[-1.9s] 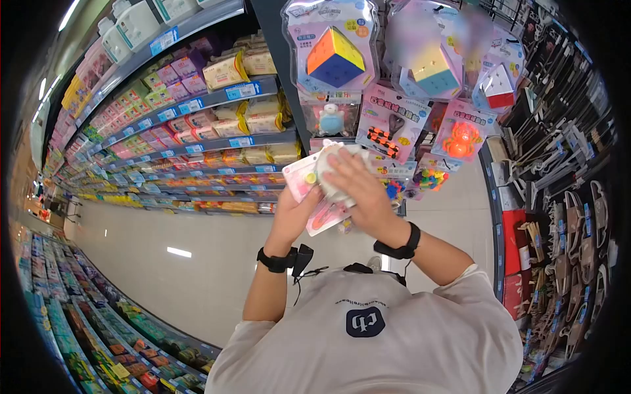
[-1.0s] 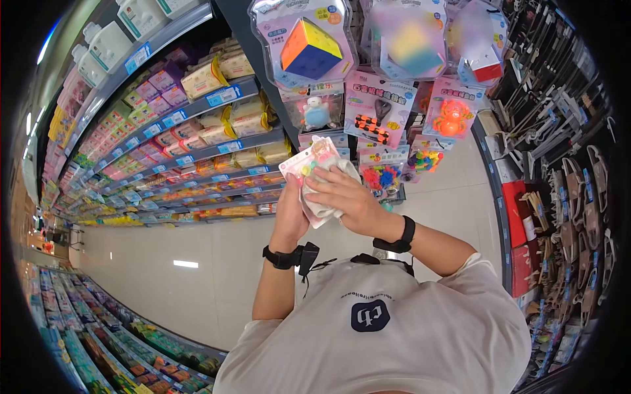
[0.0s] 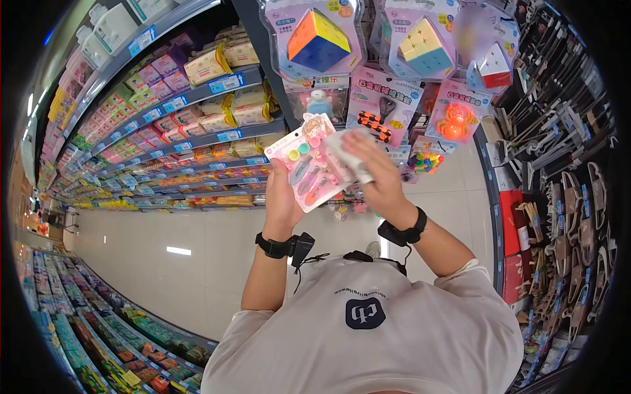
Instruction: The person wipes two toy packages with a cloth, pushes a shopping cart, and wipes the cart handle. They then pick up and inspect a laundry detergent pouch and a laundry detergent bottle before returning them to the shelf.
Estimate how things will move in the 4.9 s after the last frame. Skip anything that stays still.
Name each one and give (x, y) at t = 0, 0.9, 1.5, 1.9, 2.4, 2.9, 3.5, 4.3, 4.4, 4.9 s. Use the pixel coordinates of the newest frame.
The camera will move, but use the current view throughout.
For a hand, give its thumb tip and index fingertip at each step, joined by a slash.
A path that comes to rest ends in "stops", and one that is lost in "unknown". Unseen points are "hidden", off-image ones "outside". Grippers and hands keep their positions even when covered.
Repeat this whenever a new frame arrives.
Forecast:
pink toy makeup set package: (311, 164) (316, 162) (328, 168) (323, 162) (313, 160) (345, 175) (395, 194) (353, 171) (346, 168) (330, 166)
white cloth: (350, 156) (334, 163) (335, 153) (353, 150) (334, 160) (343, 221) (383, 205) (360, 210) (362, 204) (396, 175)
left hand: (273, 157)/(303, 145) (284, 155)/(312, 145) (301, 156)/(327, 150) (289, 153)/(316, 141) (281, 158)/(315, 142) (333, 178)/(319, 144) (391, 219)/(391, 184) (319, 168)/(347, 160) (313, 164)/(344, 156) (298, 161)/(321, 149)
right hand: (365, 167)/(350, 146) (338, 184)/(318, 167) (348, 171)/(330, 144) (364, 167)/(351, 138) (343, 181)/(331, 149) (345, 192)/(355, 172) (391, 221)/(380, 204) (368, 229)/(349, 214) (364, 233)/(342, 222) (407, 195)/(400, 169)

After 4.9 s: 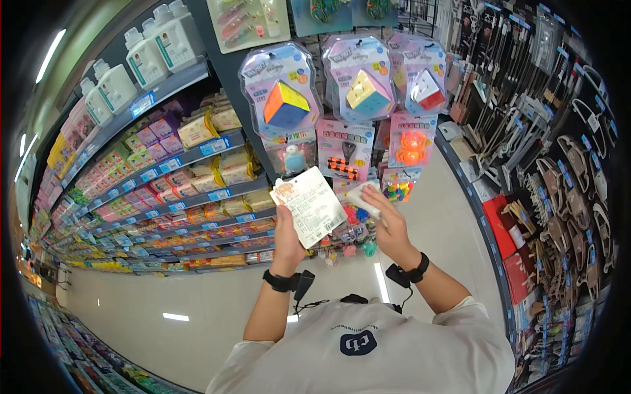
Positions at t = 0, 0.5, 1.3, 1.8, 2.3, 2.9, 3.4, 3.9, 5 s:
pink toy makeup set package: (310, 207) (336, 191) (261, 74) (245, 10) stops
white cloth: (363, 201) (377, 198) (330, 61) (309, 2) (302, 5) (343, 60) (371, 251) (414, 317) (413, 302)
left hand: (282, 204)/(299, 193) (336, 227)/(314, 185) (230, 84)/(241, 66) (218, 16)/(228, 6) (224, 15)/(233, 13) (201, 64)/(196, 78) (274, 271)/(273, 274) (293, 348)/(289, 347) (315, 337)/(312, 334)
right hand: (377, 216)/(365, 195) (355, 207)/(361, 182) (301, 62)/(305, 52) outside outside (344, 46)/(350, 24) (366, 255)/(375, 241) (414, 313)/(417, 314) (414, 298)/(416, 298)

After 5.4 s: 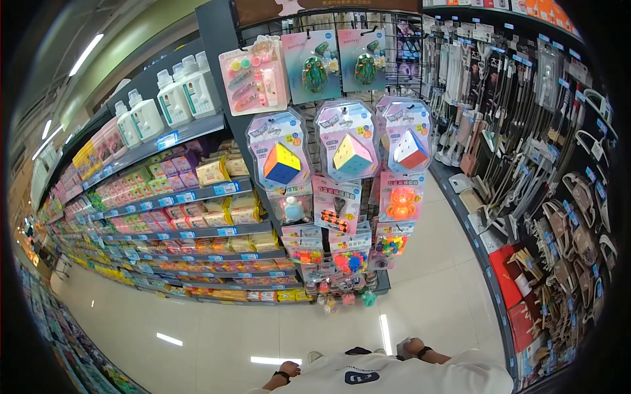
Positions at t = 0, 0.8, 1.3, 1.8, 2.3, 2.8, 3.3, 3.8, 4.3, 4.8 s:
green frog toy package: (312, 66) (312, 66) (312, 66) (314, 63) (314, 49) (335, 178) (355, 214) (347, 240) (326, 214) (323, 218)
white cloth: (403, 348) (454, 190) (357, 112) (345, 102) (346, 107) (331, 200) (335, 233) (362, 227) (358, 252) (362, 255)
left hand: (298, 370)/(299, 367) (230, 200)/(237, 192) (301, 100)/(291, 84) (312, 86)/(296, 77) (331, 65)/(306, 51) (351, 220)/(324, 182) (352, 253)/(337, 215) (353, 263)/(340, 226) (334, 239)/(312, 213) (334, 238)/(313, 217)
right hand: (403, 345)/(408, 343) (459, 185)/(459, 172) (360, 107)/(353, 80) (345, 95)/(342, 74) (348, 98)/(346, 71) (346, 212)/(329, 195) (353, 234)/(333, 226) (369, 232)/(357, 221) (362, 267)/(354, 250) (368, 266)/(361, 253)

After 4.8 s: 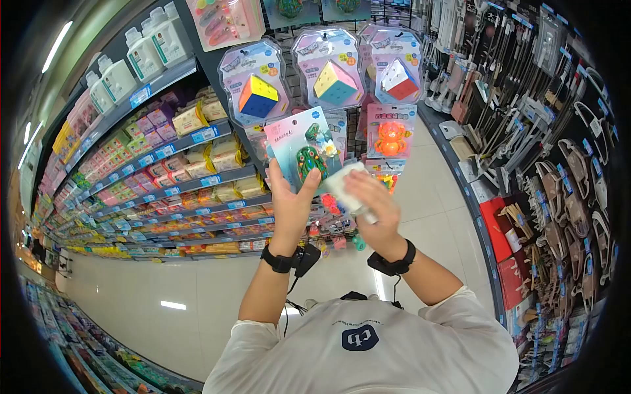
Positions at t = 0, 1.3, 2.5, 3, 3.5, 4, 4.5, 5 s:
green frog toy package: (305, 151) outside hidden hidden hidden hidden hidden hidden
white cloth: (350, 190) (320, 23) (465, 228) (487, 199) (461, 142) (436, 102) (408, 72) (374, 48)
left hand: (317, 170)/(294, 150) outside (381, 255)/(378, 256) (413, 141)/(413, 147) (413, 170)/(409, 174) (412, 131)/(409, 134) (372, 84)/(372, 88) (357, 58)/(354, 58)
right hand: (357, 202)/(349, 187) (314, 11)/outside (466, 227)/(466, 224) (490, 200)/(492, 201) (472, 161)/(473, 162) (439, 102)/(438, 103) (406, 69)/(408, 70) (372, 46)/(373, 48)

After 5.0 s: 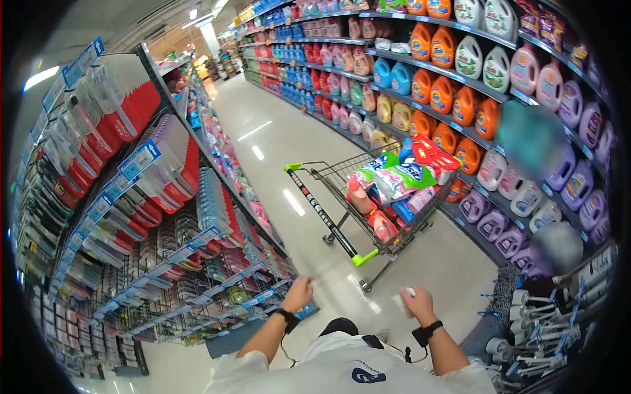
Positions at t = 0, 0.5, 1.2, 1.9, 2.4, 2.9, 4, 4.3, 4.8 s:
white cloth: (405, 299) (346, 255) (351, 256) (398, 281) (409, 283) (418, 277) (434, 238) (419, 225) (403, 198)
shopping cart loaded with detergent: (383, 199) (380, 196) (383, 196) (381, 208) (380, 209) (377, 201) (373, 186) (364, 178) (353, 169)
left hand: (309, 287)/(311, 280) (309, 204)/(315, 195) (312, 207)/(315, 206) (331, 245)/(332, 242) (338, 253)/(339, 248) (343, 253)/(343, 252) (357, 235)/(355, 235) (347, 220)/(345, 220) (333, 200)/(333, 198)
right hand: (401, 293)/(410, 292) (343, 250)/(349, 241) (350, 257)/(355, 248) (400, 285)/(400, 275) (414, 288)/(411, 279) (421, 281)/(417, 273) (431, 240)/(431, 232) (417, 225)/(417, 219) (399, 201)/(398, 194)

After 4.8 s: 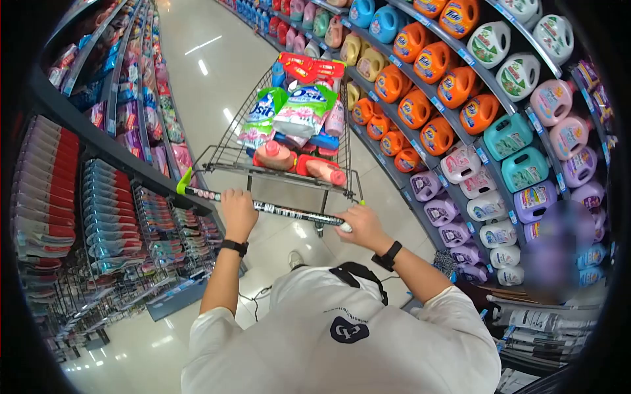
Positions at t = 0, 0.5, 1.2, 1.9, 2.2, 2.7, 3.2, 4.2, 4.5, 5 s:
white cloth: (345, 227) (373, 190) (376, 135) (367, 134) (345, 118) (330, 127) (296, 108) (246, 148) stops
shopping cart loaded with detergent: (291, 128) (297, 110) (309, 88) (293, 90) (296, 87) (300, 86) (291, 82) (284, 100) (282, 97) (287, 95)
left hand: (249, 205)/(249, 202) (273, 187)/(271, 185) (287, 145)/(281, 134) (288, 140)/(281, 140) (288, 136)/(283, 137) (287, 135)/(279, 135) (243, 123)/(240, 126) (240, 147)/(239, 140) (242, 155)/(240, 144) (238, 155)/(231, 156)
right hand: (339, 229)/(339, 218) (364, 186)/(362, 177) (385, 140)/(379, 133) (375, 133)/(369, 128) (357, 119)/(352, 115) (342, 125)/(334, 121) (310, 106)/(302, 103) (249, 146)/(247, 147) (247, 152)/(246, 154) (251, 147)/(253, 148)

